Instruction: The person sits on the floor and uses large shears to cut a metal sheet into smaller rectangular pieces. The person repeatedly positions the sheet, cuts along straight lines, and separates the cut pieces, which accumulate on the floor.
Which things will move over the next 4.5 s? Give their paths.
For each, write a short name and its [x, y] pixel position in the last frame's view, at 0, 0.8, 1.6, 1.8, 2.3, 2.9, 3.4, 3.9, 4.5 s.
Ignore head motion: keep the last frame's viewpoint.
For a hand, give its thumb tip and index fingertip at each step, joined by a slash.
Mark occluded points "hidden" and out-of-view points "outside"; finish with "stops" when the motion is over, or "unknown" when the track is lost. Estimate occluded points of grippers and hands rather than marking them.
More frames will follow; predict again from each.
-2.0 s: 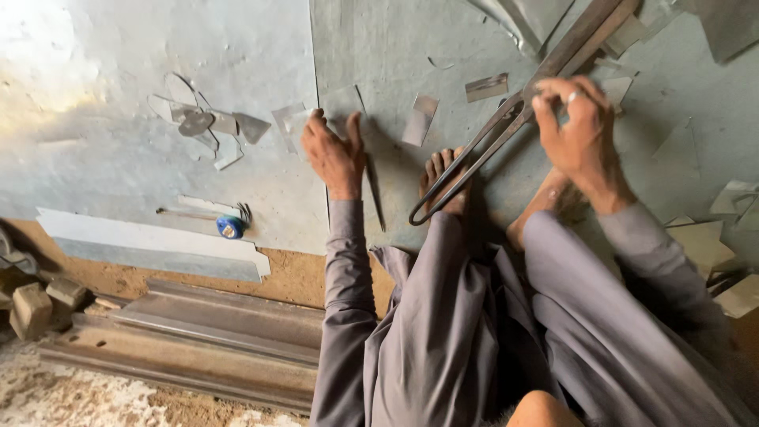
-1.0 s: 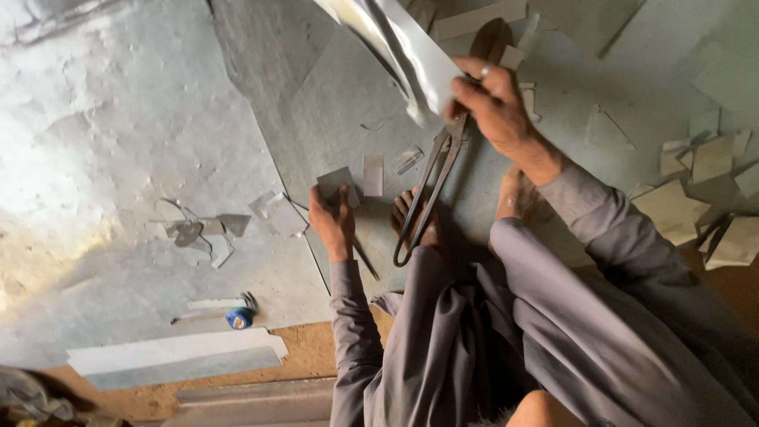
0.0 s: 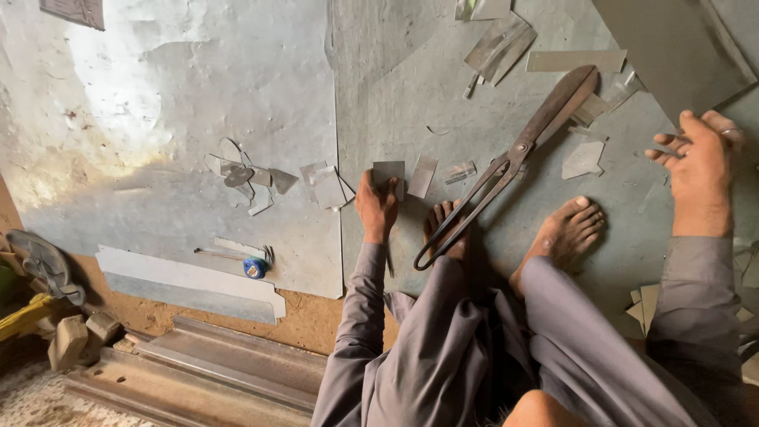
small square metal template: [389, 179] [346, 64] [460, 209] [490, 214] [493, 208] [449, 134] [349, 97] [502, 196] [500, 198]
thin metal scriber: [670, 151] [661, 168] [652, 156] [648, 156] [650, 157] [653, 148] [650, 158] [652, 155] [653, 161]
left hand: [395, 178]/[377, 173] [328, 74]/[334, 62] [462, 198]/[465, 194] [489, 208]/[477, 211] [494, 201]/[484, 204] [441, 142]/[446, 140] [337, 96]/[351, 81] [494, 189]/[493, 194] [495, 187]/[491, 197]
right hand: [691, 116]/[693, 116] [683, 143]/[674, 147] [668, 136]/[664, 137] [663, 136]/[663, 137] [669, 136]/[661, 136] [674, 134]/[660, 139] stops

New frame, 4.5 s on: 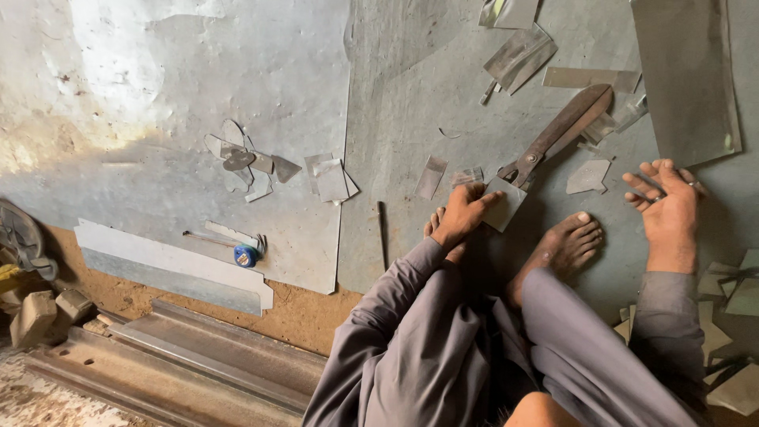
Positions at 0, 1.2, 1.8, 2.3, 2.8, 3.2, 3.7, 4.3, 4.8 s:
small square metal template: [502, 204] [369, 38] [508, 205] [508, 204] [509, 205] [510, 205] [507, 206] [509, 235] [389, 151]
thin metal scriber: [650, 183] [651, 182] [653, 186] [651, 187] [712, 169] [617, 166] [608, 160] [606, 153] [585, 178]
left hand: [499, 193]/[492, 203] [338, 4]/outside [505, 198]/[504, 206] [505, 194]/[505, 202] [506, 194]/[507, 202] [507, 195]/[508, 202] [504, 197]/[505, 203] [510, 228]/[501, 226] [392, 152]/[385, 153]
right hand: [670, 163]/[660, 167] [672, 161]/[663, 165] [673, 165]/[663, 169] [671, 165]/[661, 169] [747, 158]/[734, 147] [651, 158]/[640, 157] [658, 134]/[648, 133] [629, 138]/[623, 138] [594, 160]/[587, 158]

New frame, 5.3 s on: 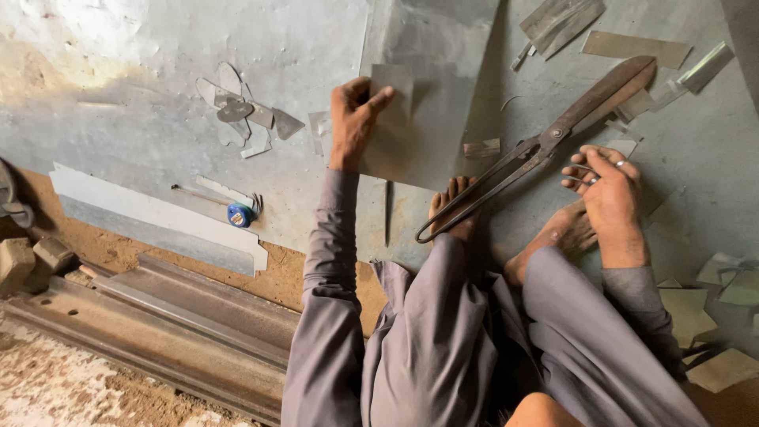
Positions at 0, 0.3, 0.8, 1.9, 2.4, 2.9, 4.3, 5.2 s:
large metal shears: [551, 136] [551, 136] [551, 136] [551, 136] hidden hidden [527, 139] [503, 174]
small square metal template: [391, 90] [385, 104] [512, 168] [557, 159] [557, 164] [559, 161] [612, 142] [562, 162]
long metal sheet strip: [427, 71] [423, 34] [481, 72] [524, 73] [524, 72] [533, 68] [518, 21] [532, 95]
left hand: [390, 92]/[378, 102] [385, 101]/[383, 115] [501, 166]/[501, 171] [526, 178]/[564, 136] [537, 180]/[573, 143] [537, 181]/[572, 139] [423, 247]/[425, 234] [412, 275]/[414, 261]
right hand: [594, 153]/[586, 151] [581, 162]/[574, 160] [576, 162]/[567, 163] [593, 176]/[584, 157] [576, 170]/[578, 157] [578, 166]/[576, 157] [615, 147]/[652, 157] [566, 160]/[596, 157]

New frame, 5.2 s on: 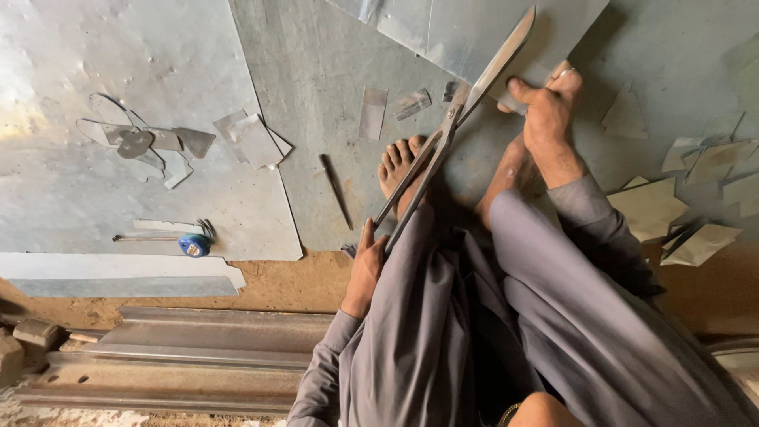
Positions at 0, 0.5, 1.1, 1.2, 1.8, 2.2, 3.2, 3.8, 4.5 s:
large metal shears: [453, 116] [452, 122] [451, 122] [452, 123] [452, 122] [453, 120] [459, 114] [471, 104] [474, 102]
small square metal template: [512, 85] [518, 85] [517, 85] [518, 85] [517, 87] [519, 89] [527, 88] stops
long metal sheet strip: [457, 18] [457, 30] [457, 36] [456, 37] [457, 38] [458, 36] [460, 29] [461, 27] [458, 16]
left hand: [389, 251]/[388, 234] [391, 256]/[390, 237] [393, 257]/[393, 237] [394, 257]/[393, 236] [391, 261]/[393, 238] [390, 242]/[372, 218] [388, 224]/[371, 222] [405, 212]/[386, 211] [403, 202]/[387, 203]

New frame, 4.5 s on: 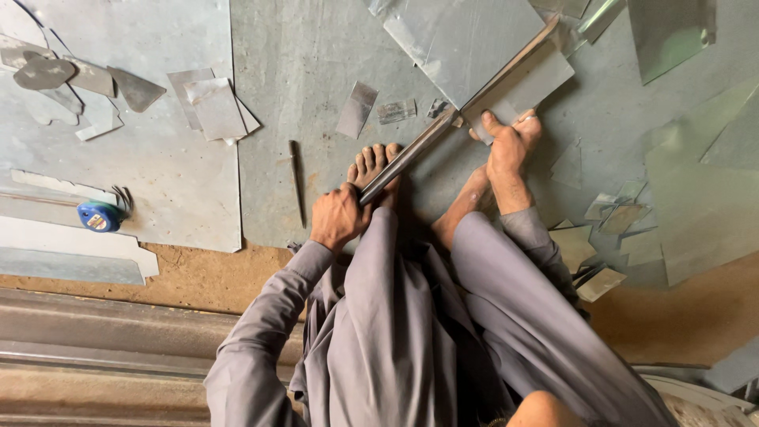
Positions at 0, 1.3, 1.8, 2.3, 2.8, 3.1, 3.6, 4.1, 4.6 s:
large metal shears: [448, 117] [465, 89] [465, 89] [465, 89] [465, 89] [465, 89] [465, 89] [465, 89] hidden
small square metal template: [493, 116] [527, 102] [528, 85] [528, 85] [528, 85] [528, 85] [528, 85] [528, 85] hidden
long metal sheet strip: [457, 33] outside outside outside outside outside outside outside outside
rectangular cut metal piece: hidden [595, 100] [597, 99] [551, 103] [495, 98] [502, 100] [493, 99] stops
left hand: [367, 203]/[349, 202] [406, 117]/[379, 125] [412, 7]/[396, 25] [407, 106]/[408, 119] [461, 156]/[481, 93] [466, 154]/[494, 95] [464, 147]/[488, 94] [469, 146]/[492, 94] [469, 148]/[485, 94]
right hand: [486, 114]/[514, 112] [597, 106]/[578, 128] [591, 119]/[586, 149] [544, 129]/[555, 138] [491, 116]/[509, 116] [513, 122]/[530, 93] [507, 126]/[530, 85] [509, 121]/[537, 81] [502, 119]/[530, 82]

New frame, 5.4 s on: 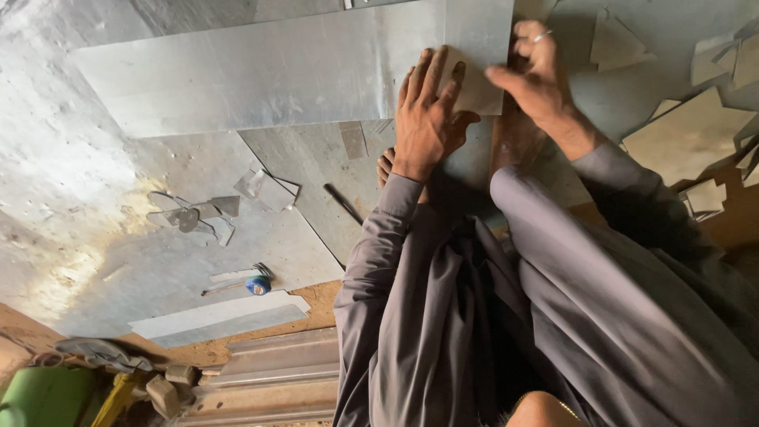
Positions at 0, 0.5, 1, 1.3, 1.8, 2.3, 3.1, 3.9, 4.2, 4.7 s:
large metal shears: hidden hidden hidden [424, 92] [409, 156] [412, 167] [419, 136] [420, 134] [427, 129] [419, 128]
long metal sheet strip: [302, 71] [294, 64] [301, 65] [311, 40] [433, 12] [450, 26] [415, 52] [414, 50] [415, 45] [411, 36]
rectangular cut metal piece: [477, 53] [480, 45] [491, 41] [523, 18] [523, 7] [524, 21] [508, 46] [512, 42] [513, 35] [510, 30]
left hand: [476, 116]/[461, 61] [459, 106]/[462, 65] [457, 121]/[443, 82] [395, 213]/[390, 197] [383, 265]/[378, 261] [395, 269]/[395, 250] [404, 250]/[399, 230] [400, 242]/[381, 219] [399, 234]/[381, 231] [383, 223]/[368, 228]
right hand: [488, 69]/[507, 29] [465, 72]/[495, 29] [485, 70]/[517, 14] [509, 41]/outside [516, 7]/outside [516, 25]/outside [488, 66]/[520, 14] [487, 64]/[522, 13] [488, 67]/[534, 11] [488, 65]/[529, 8]

